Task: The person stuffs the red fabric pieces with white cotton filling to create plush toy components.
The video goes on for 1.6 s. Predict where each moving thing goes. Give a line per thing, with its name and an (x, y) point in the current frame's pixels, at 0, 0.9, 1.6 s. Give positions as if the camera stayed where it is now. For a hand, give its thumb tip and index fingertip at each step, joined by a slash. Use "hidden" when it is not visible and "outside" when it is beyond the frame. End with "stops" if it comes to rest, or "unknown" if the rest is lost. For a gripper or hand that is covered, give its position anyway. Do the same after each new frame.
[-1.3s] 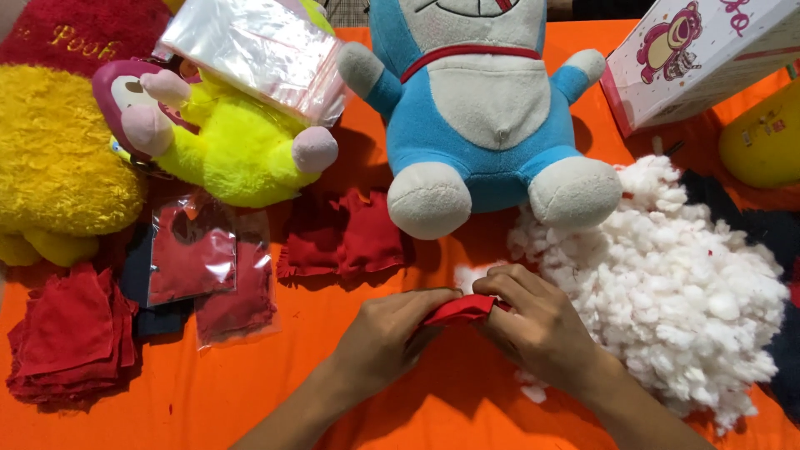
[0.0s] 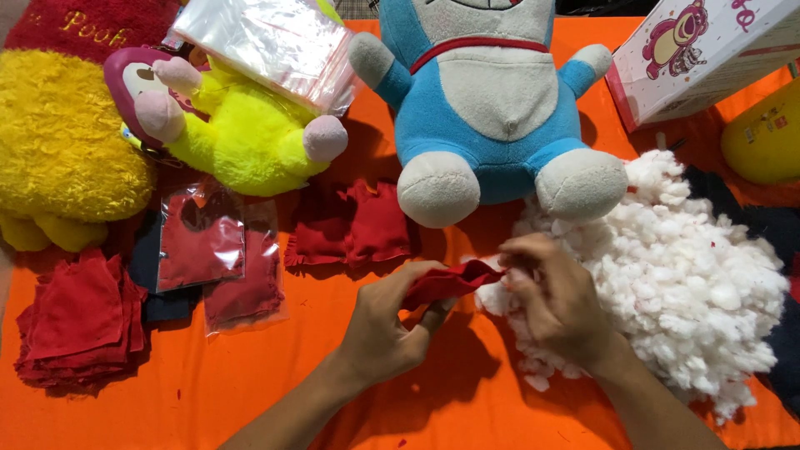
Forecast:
red fabric pouch: (450, 284) (467, 304) (465, 303)
left hand: (450, 303)/(451, 274) (464, 323)/(470, 299) (457, 319)/(466, 297)
right hand: (507, 278)/(499, 252) (487, 305)/(479, 277) (508, 304)/(485, 269)

